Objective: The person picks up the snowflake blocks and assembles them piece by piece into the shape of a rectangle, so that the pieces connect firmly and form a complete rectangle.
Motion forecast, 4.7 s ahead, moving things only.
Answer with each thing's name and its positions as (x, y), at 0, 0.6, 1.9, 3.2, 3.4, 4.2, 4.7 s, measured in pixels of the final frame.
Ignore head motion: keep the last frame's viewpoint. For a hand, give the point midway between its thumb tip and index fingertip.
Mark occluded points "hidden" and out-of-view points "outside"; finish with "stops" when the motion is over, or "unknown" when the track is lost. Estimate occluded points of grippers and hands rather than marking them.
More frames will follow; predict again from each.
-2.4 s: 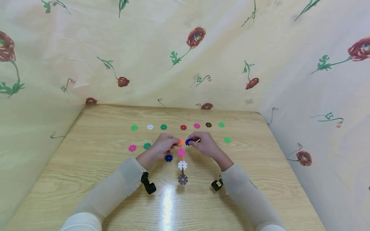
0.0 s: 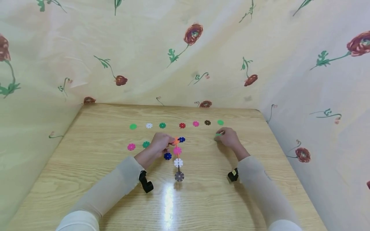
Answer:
multicolored snowflake block chain: (178, 158) (178, 158) (179, 159) (174, 155) (173, 153) stops
blue snowflake block: (182, 139) (182, 139) (183, 140) (177, 136) stops
light green snowflake block: (219, 135) (193, 140) (189, 140) (183, 136) stops
blue snowflake block: (168, 156) (168, 156) (168, 156) (168, 156) (168, 156) (189, 140) (189, 137)
left hand: (181, 140) (182, 140) (182, 140) (177, 137) stops
right hand: (222, 135) (199, 139) (194, 138) (183, 150) (178, 156) (194, 142) (195, 138)

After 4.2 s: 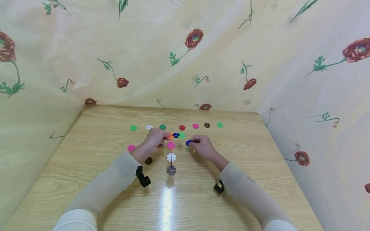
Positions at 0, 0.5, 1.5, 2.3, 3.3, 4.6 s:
multicolored snowflake block chain: (171, 153) (171, 155) (174, 157) (182, 166) (184, 170) (184, 166)
blue snowflake block: (176, 135) (176, 138) (180, 138) (179, 148) (170, 160) (170, 157)
light green snowflake block: (182, 136) (182, 139) (186, 139) (184, 147) (173, 156) (173, 152)
blue snowflake block: (188, 142) (189, 139) (190, 138) (189, 143) (173, 151) (173, 147)
red snowflake block: (182, 128) (182, 128) (182, 128) (182, 128) (182, 129) (177, 139)
left hand: (176, 136) (176, 138) (178, 139) (180, 152) (179, 152) (179, 149)
right hand: (194, 144) (195, 140) (195, 139) (195, 144) (186, 132) (182, 138)

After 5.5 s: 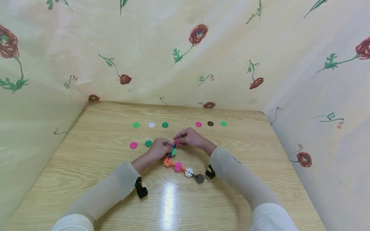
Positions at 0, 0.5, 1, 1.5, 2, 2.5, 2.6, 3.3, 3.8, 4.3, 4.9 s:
multicolored snowflake block chain: (182, 169) (185, 170) (189, 173) (190, 173) (190, 173) stops
blue snowflake block: (170, 157) (171, 159) (174, 167) (174, 168) (175, 167) stops
light green snowflake block: (173, 152) (173, 154) (174, 161) (175, 163) (175, 161) stops
blue snowflake block: (175, 147) (175, 149) (174, 155) (174, 156) (175, 155) stops
red snowflake block: (177, 143) (178, 143) (176, 149) (175, 152) (176, 150) (175, 149) stops
pink snowflake block: (198, 124) (198, 124) (198, 124) (198, 123) (200, 129) (183, 149) (182, 149) (179, 149) stops
brown snowflake block: (210, 123) (210, 123) (210, 123) (210, 123) (210, 123) (210, 123) (210, 123) (210, 123) (210, 123) (209, 124) (193, 144)
right hand: (181, 140) (182, 142) (181, 146) (204, 127) (205, 133) (190, 150) (189, 150) (186, 151) (189, 148) (217, 124) (200, 142)

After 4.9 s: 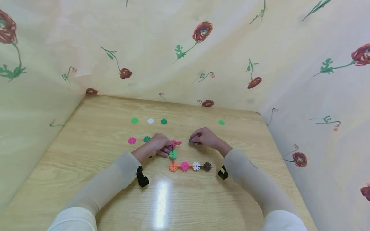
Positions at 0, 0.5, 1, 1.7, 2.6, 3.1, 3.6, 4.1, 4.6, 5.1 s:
pink snowflake block: (178, 143) (178, 143) (178, 143) (178, 144) (178, 145) (179, 144) (184, 143) (183, 141) (185, 142) (185, 139)
brown snowflake block: (192, 140) (186, 144) (184, 143) (184, 144) (183, 145) (184, 144) (188, 142) (187, 144) (184, 145) (181, 142)
right hand: (199, 138) (192, 142) (191, 142) (190, 144) (188, 143) (192, 140) (206, 131) (192, 144) (189, 142) (188, 142)

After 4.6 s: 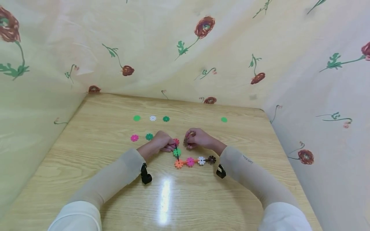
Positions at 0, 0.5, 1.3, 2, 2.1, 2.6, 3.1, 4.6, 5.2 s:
brown snowflake block: (186, 142) (183, 139) (181, 140) stops
right hand: (191, 140) (190, 140) (187, 141) (184, 141) (183, 140) (184, 138) (188, 139) stops

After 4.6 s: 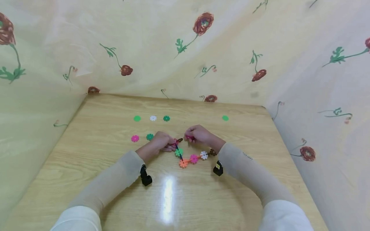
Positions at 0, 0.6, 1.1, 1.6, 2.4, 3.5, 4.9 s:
light green snowflake block: (225, 118) (225, 118) (225, 118) (225, 116) (193, 135) stops
right hand: (191, 136) (190, 136) (188, 135) (232, 117) (199, 135) (196, 138) (196, 137)

